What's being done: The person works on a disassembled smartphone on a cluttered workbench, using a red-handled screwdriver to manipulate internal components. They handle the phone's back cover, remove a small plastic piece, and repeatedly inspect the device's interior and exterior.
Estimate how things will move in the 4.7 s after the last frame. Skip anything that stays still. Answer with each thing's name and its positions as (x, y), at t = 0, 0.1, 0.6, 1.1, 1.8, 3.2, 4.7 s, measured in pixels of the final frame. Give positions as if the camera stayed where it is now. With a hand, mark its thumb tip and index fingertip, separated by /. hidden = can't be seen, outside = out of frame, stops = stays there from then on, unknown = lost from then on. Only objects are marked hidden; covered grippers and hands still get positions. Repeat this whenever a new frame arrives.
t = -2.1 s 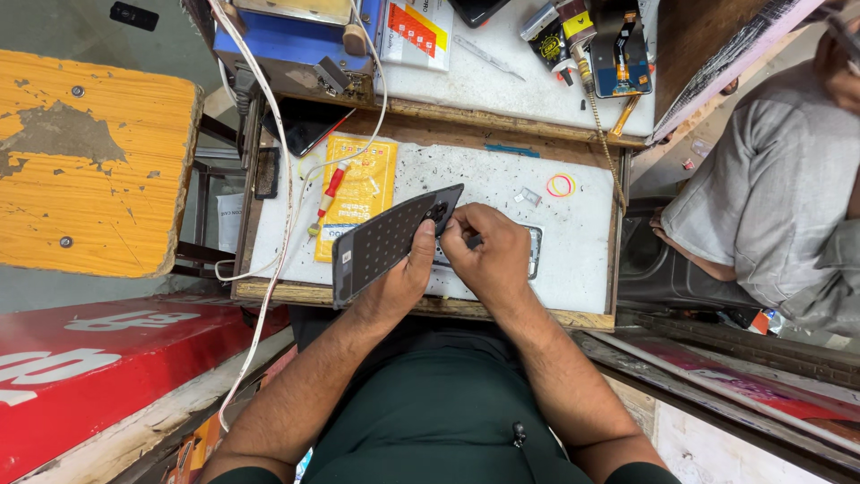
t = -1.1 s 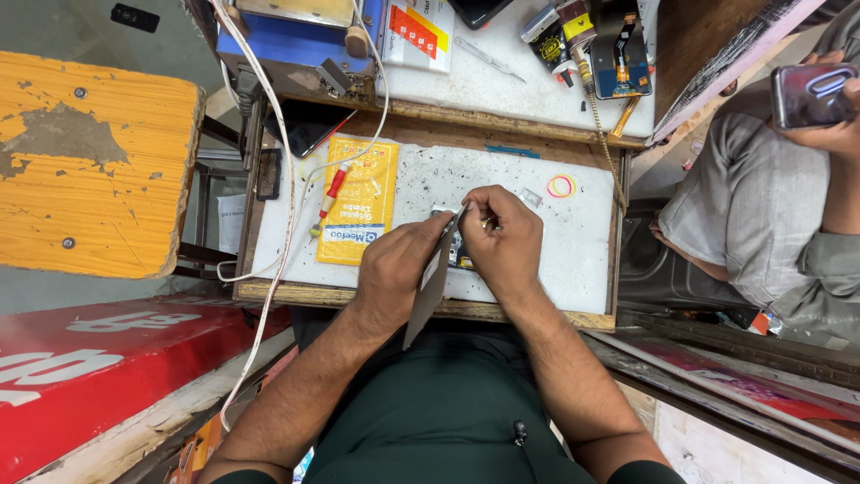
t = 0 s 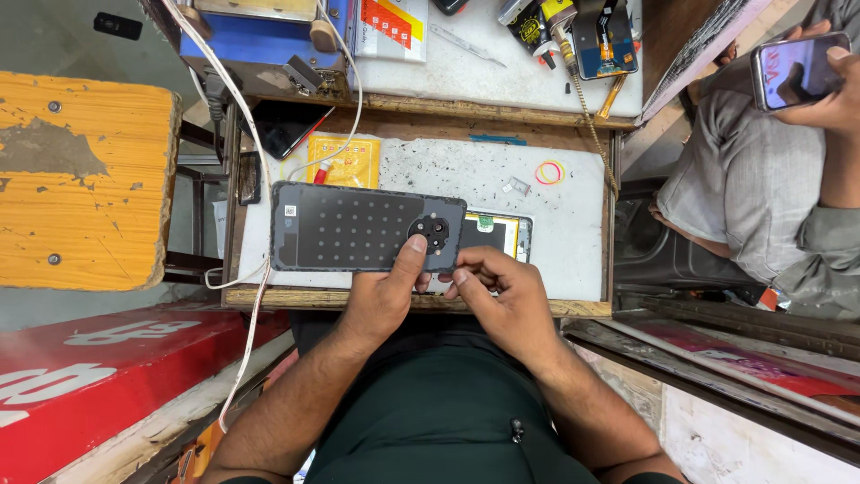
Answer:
dark gray phone back cover: (368, 230) (368, 242) (420, 311) (323, 227) (426, 183) (468, 249) (469, 273)
left hand: (420, 242)/(431, 256) (423, 245)/(433, 252) (452, 262)/(446, 232) (388, 225)/(400, 231) (424, 243)/(430, 236) (435, 254)/(426, 261) (436, 265)/(431, 283)
right hand: (459, 276)/(450, 264) (458, 270)/(450, 264) (461, 252)/(465, 249) (451, 319)/(462, 325) (468, 257)/(458, 247) (485, 267)/(459, 261) (467, 262)/(460, 268)

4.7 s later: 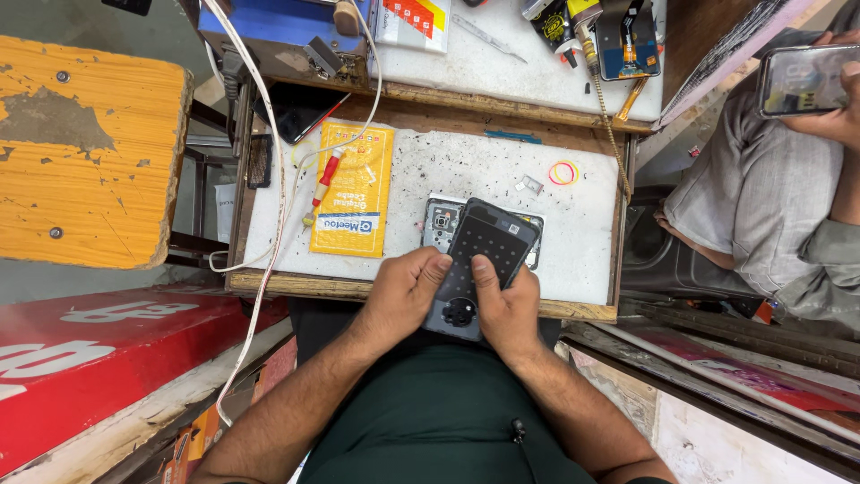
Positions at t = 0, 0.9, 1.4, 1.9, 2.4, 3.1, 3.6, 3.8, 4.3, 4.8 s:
dark gray phone back cover: (480, 269) (494, 263) (506, 258) (500, 264) (471, 261) (487, 279) (508, 264) (505, 266) (521, 256) (486, 299)
left hand: (447, 259)/(440, 277) (451, 277)/(452, 264) (428, 271)/(423, 270) (462, 277)/(456, 265) (444, 270)/(433, 270) (459, 278)/(445, 284) (465, 271)/(468, 270) (469, 258)/(464, 269) (479, 275)/(469, 288) (453, 238)/(446, 227)
right hand: (478, 258)/(470, 263) (486, 259)/(488, 259) (502, 251)/(502, 253) (494, 262)/(496, 260) (468, 268)/(477, 256) (484, 268)/(475, 271) (510, 248)/(496, 246) (502, 256)/(486, 259) (516, 247)/(499, 251) (488, 285)/(474, 290)

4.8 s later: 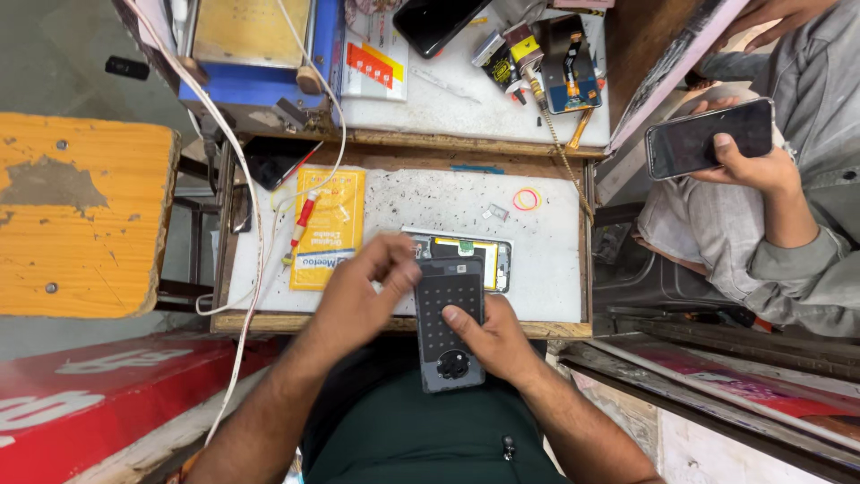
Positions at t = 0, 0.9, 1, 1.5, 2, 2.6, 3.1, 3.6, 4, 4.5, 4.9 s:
dark gray phone back cover: (450, 324) (422, 303) (419, 301) (441, 307) (411, 273) (415, 271) (428, 295) (351, 234) (334, 231) (325, 239) (325, 239)
left hand: (408, 269)/(404, 259) (405, 298)/(396, 295) (402, 297)/(391, 294) (369, 280)/(364, 285) (405, 283)/(411, 272) (417, 293)/(413, 277) (416, 300)/(419, 285) (341, 254)/(327, 223) (325, 238)/(306, 208) (394, 279)/(389, 261) (396, 291)/(394, 276)
right hand: (450, 310)/(440, 317) (423, 312)/(430, 299) (421, 310)/(427, 295) (440, 294)/(445, 292) (438, 294)/(433, 287) (444, 299)/(434, 281) (439, 297)/(442, 287) (509, 283)/(503, 282) (454, 292)/(451, 238) (455, 297)/(447, 238) (457, 262)/(469, 255)

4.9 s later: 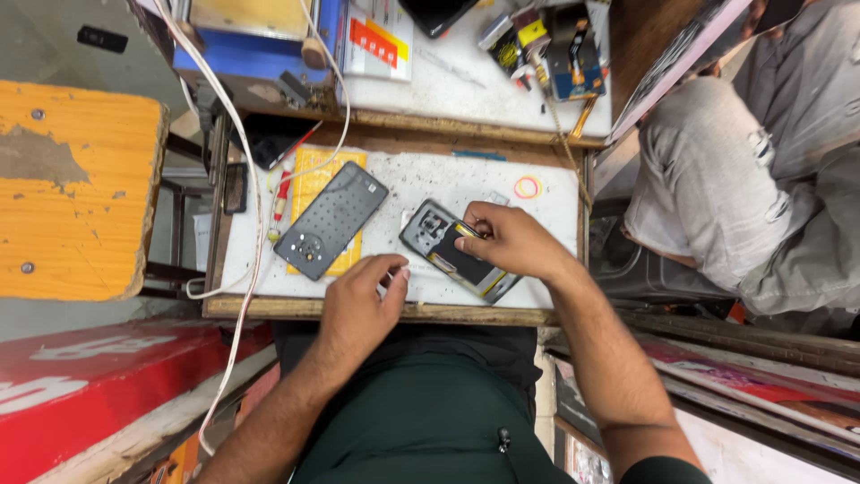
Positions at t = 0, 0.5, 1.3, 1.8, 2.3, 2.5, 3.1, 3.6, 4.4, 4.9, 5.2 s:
smartphone with exposed internals: (460, 250) (442, 236) (441, 234) (422, 246) (430, 249) (428, 246) (424, 242) (438, 227) (464, 282) (473, 290) (476, 290)
left hand: (403, 273)/(400, 258) (435, 263)/(408, 200) (453, 281)/(421, 214) (368, 226)/(452, 240) (386, 232)/(459, 252) (381, 231)/(455, 245) (376, 231)/(448, 241) (438, 266)/(449, 222) (438, 237)/(440, 209) (439, 236)/(430, 235) (440, 236)/(431, 233)
right hand: (462, 245)/(473, 239) (469, 245)/(459, 219) (467, 273)/(464, 218) (460, 252)/(447, 243) (466, 261)/(454, 260) (479, 252)/(458, 245) (431, 324)/(427, 290) (487, 265)/(488, 195) (487, 270)/(468, 221) (481, 270)/(456, 234) (480, 269)/(455, 236)

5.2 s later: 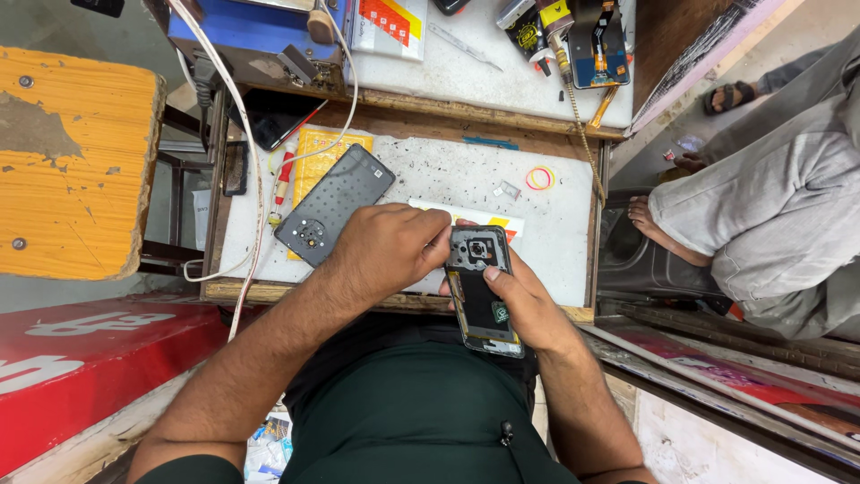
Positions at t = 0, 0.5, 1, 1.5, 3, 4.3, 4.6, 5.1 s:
smartphone with exposed internals: (484, 290) (486, 290) (488, 287) (490, 285) (487, 289) (448, 214) (450, 221) (463, 231)
left hand: (448, 232)/(439, 228) (447, 232)/(437, 231) (446, 230)/(443, 225) (444, 233)/(451, 219) (458, 241)/(455, 232) (450, 242)/(452, 218) (452, 251)/(454, 225) (458, 262)/(457, 235)
right hand: (488, 268)/(463, 231) (487, 266)/(458, 235) (488, 260)/(459, 237) (493, 260)/(466, 229) (482, 264)/(461, 255) (485, 275)/(486, 232) (486, 253)/(483, 239) (500, 235)/(494, 217)

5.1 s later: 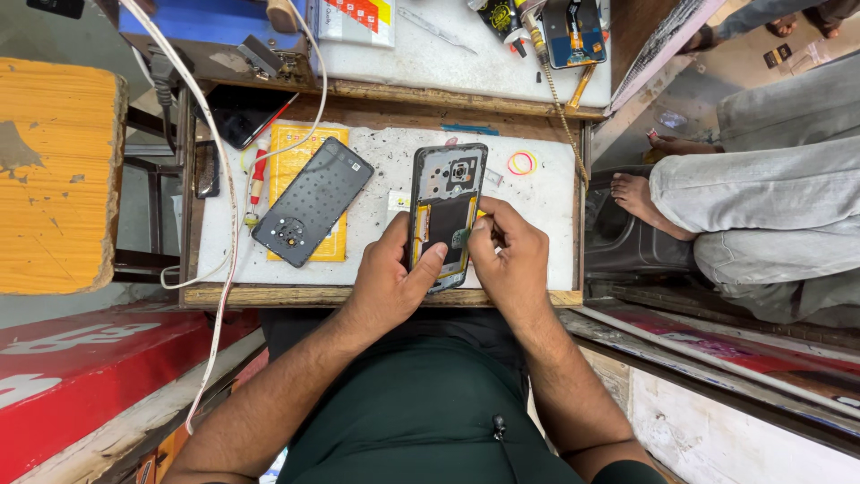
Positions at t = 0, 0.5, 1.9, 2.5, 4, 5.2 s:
smartphone with exposed internals: (445, 219) (444, 217) (440, 214) (438, 211) (431, 206) (406, 180)
left hand: (441, 251)/(438, 224) (442, 247)/(436, 223) (438, 243)/(434, 217) (433, 242)/(432, 214) (431, 231)/(433, 204) (416, 208)/(412, 182)
right hand: (482, 221)/(476, 203) (479, 219)/(470, 199) (474, 234)/(473, 196) (478, 217)/(471, 204) (471, 223)/(467, 198) (462, 256)/(460, 214)

